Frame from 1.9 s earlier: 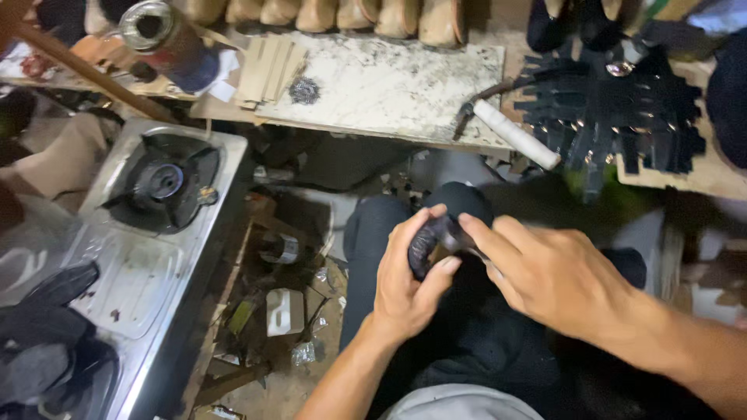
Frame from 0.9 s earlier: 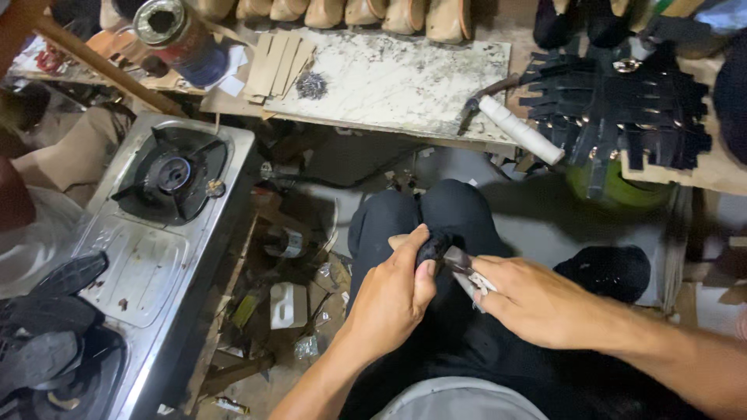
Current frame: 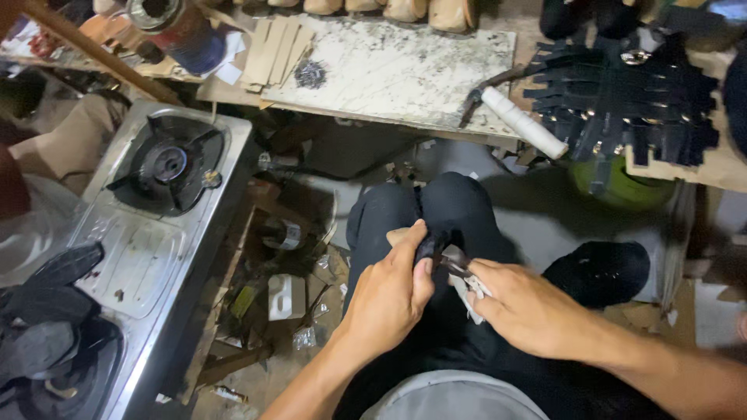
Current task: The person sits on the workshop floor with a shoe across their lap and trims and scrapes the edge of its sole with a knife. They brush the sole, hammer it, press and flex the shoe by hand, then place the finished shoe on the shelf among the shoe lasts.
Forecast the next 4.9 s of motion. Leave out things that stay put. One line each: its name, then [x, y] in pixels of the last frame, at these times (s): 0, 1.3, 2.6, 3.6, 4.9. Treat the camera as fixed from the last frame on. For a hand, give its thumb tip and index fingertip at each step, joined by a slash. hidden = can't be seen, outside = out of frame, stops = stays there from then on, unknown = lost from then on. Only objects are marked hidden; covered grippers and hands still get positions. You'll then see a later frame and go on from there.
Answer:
pincers with white-wrapped handles: [466, 275] [437, 282] [440, 305] [437, 312] [441, 323]
left hand: [427, 264]/[420, 226] [411, 261]/[408, 229] [409, 285]/[406, 253] [405, 288]/[404, 256] [405, 293]/[409, 260]
right hand: [470, 298]/[460, 280] [443, 291]/[436, 254] [442, 319]/[438, 280] [437, 330]/[444, 341] [435, 324]/[428, 336]

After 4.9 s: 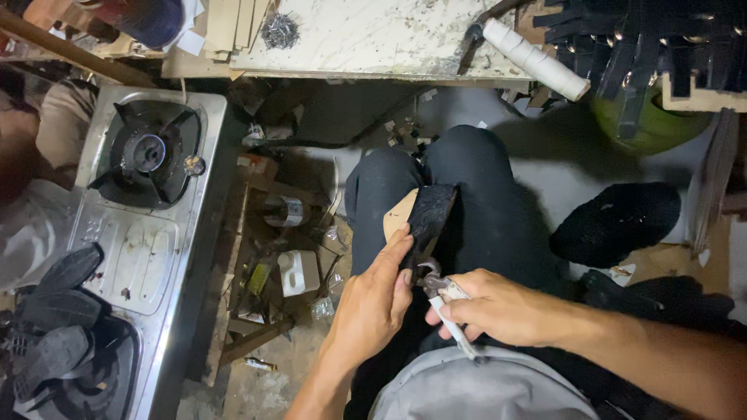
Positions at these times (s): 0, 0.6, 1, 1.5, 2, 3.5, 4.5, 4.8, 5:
black shoe on a wooden last: [420, 236] [407, 230] [400, 224] [407, 228] [386, 230] [444, 235] stops
pincers with white-wrapped handles: [446, 307] [438, 274] [446, 277] [451, 286] [442, 244] [390, 14] stops
hammer with white-wrapped handle: [526, 55] [526, 55] [526, 55] [526, 55] [526, 55] [531, 24] [671, 185] [535, 161] [476, 175]
left hand: [404, 276]/[406, 240] [391, 254]/[393, 228] [364, 237]/[378, 220] [395, 258]/[391, 230] [347, 244]/[361, 226] [442, 158]/[444, 163] [405, 147]/[445, 166] stops
right hand: [439, 308]/[434, 319] [446, 294]/[453, 289] [431, 281]/[427, 269] [453, 300]/[448, 300] [441, 258]/[429, 242] [529, 52]/[537, 22] [588, 203]/[563, 208] [504, 178]/[504, 164] [466, 200]/[487, 181]

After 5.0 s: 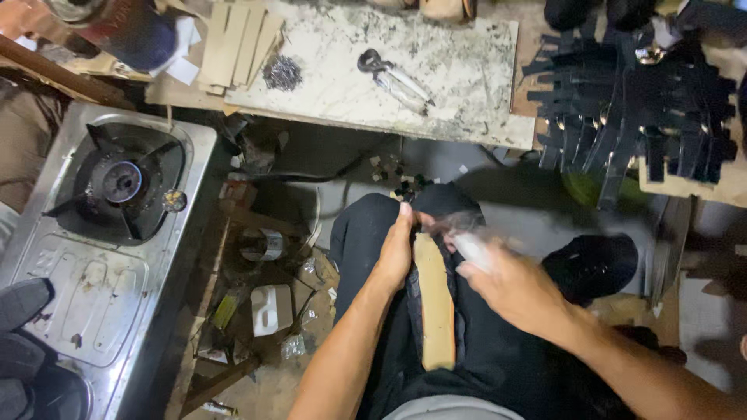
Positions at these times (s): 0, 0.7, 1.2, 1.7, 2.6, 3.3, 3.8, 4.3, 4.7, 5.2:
black shoe on a wooden last: [434, 300] [434, 297] [435, 303] [436, 303] [415, 316] [443, 351] [453, 350] [454, 344] [458, 342] [462, 335]
hammer with white-wrapped handle: [474, 250] [498, 269] [486, 244] [513, 121] [527, 130] stops
left hand: [403, 205]/[436, 227] [388, 204]/[438, 213] [392, 203]/[436, 203] [405, 240]/[425, 241] [337, 238]/[379, 221] [448, 341]/[438, 276] [457, 331]/[448, 270] [444, 298]/[449, 259] [461, 312]/[454, 254] [468, 302]/[460, 247]
right hand: [462, 270]/[482, 251] [457, 276]/[459, 236] [477, 270]/[481, 254] [515, 147]/[520, 111] outside/[473, 361] [446, 317]/[443, 266] [468, 317]/[465, 295] [478, 300]/[468, 283] [475, 296]/[472, 278] [478, 274]/[480, 265]

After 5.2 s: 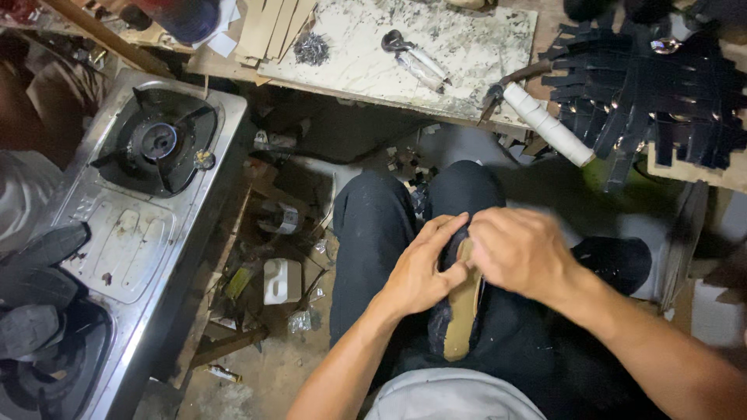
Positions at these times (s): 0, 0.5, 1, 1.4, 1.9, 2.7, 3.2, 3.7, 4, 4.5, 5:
black shoe on a wooden last: [458, 296] [453, 293] [445, 301] [417, 211] [411, 213] [425, 219] [318, 185] [210, 151] [146, 131] [191, 124] [421, 214]
pincers with white-wrapped handles: [414, 61] [414, 61] [414, 61] [414, 61] [408, 42] [524, 267] hidden hidden hidden hidden [468, 295]
left hand: [466, 267]/[463, 216] [462, 235]/[459, 201] [447, 280]/[453, 252] [411, 245]/[414, 198] [405, 233]/[401, 204] [409, 266]/[414, 232] unknown
right hand: [478, 238]/[480, 230] [487, 233]/[473, 216] [478, 219]/[477, 195] [444, 108]/[448, 89] [407, 55]/[419, 40] [517, 249]/[513, 237] unknown

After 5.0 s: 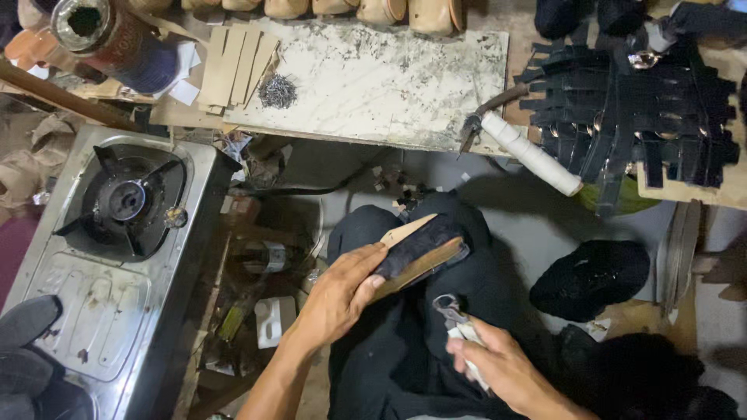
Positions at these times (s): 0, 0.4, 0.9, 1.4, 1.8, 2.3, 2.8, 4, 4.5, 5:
black shoe on a wooden last: [403, 259] [407, 266] [410, 269] [410, 267] [410, 264] [413, 262] [419, 266] [421, 262] stops
pincers with white-wrapped handles: [462, 335] [429, 315] [427, 312] [435, 305] [437, 296] [443, 291] [467, 290] [482, 282] stops
left hand: [377, 282]/[381, 253] [387, 294]/[391, 263] [394, 304]/[402, 273] [407, 288]/[418, 261] [413, 285]/[424, 254] [422, 272]/[428, 244] [423, 283]/[433, 247] [435, 272]/[442, 237] [450, 265]/[446, 232] [440, 269]/[444, 229]
right hand: [453, 342]/[444, 337] [432, 324]/[421, 307] [443, 334]/[428, 293] [447, 327]/[432, 287] [458, 318]/[446, 281] [455, 314]/[449, 279] [468, 307]/[460, 284] [480, 293]/[475, 270] [486, 299]/[483, 270] [484, 294]/[479, 277]

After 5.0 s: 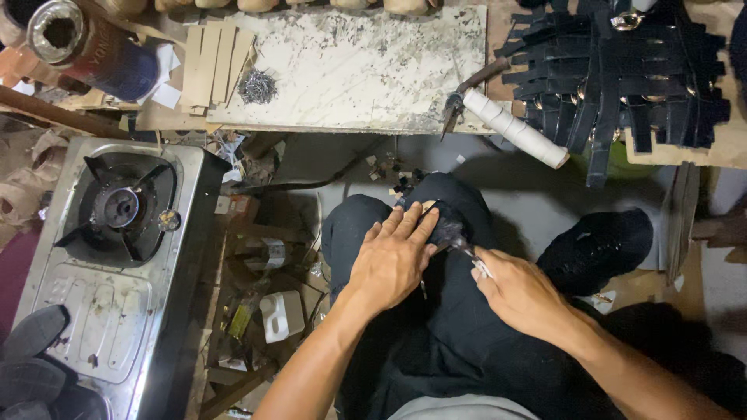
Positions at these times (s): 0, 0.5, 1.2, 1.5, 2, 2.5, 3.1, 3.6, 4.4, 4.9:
black shoe on a wooden last: [413, 243] [418, 248] [411, 242] [411, 241] [398, 249] [399, 246] [404, 244] [403, 244] [402, 244] [398, 239]
pincers with white-wrapped handles: [474, 259] [465, 265] [486, 258] [484, 267] [429, 302] [419, 290] [417, 292] [417, 288] [439, 282] [436, 281]
left hand: [430, 249]/[432, 209] [431, 258]/[437, 212] [430, 241]/[432, 205] [421, 241]/[428, 201] [375, 275]/[378, 244] [387, 273]/[390, 243] [387, 272]/[393, 244] [397, 268]/[395, 237] [380, 269]/[389, 227] [376, 271]/[388, 223]
right hand: [477, 272]/[472, 254] [474, 282]/[466, 252] [468, 265]/[474, 249] [460, 262]/[467, 258] [431, 303]/[421, 300] [425, 304]/[420, 282] [438, 313]/[421, 274] [438, 304]/[422, 267] [425, 286]/[435, 277] [415, 284]/[420, 279]

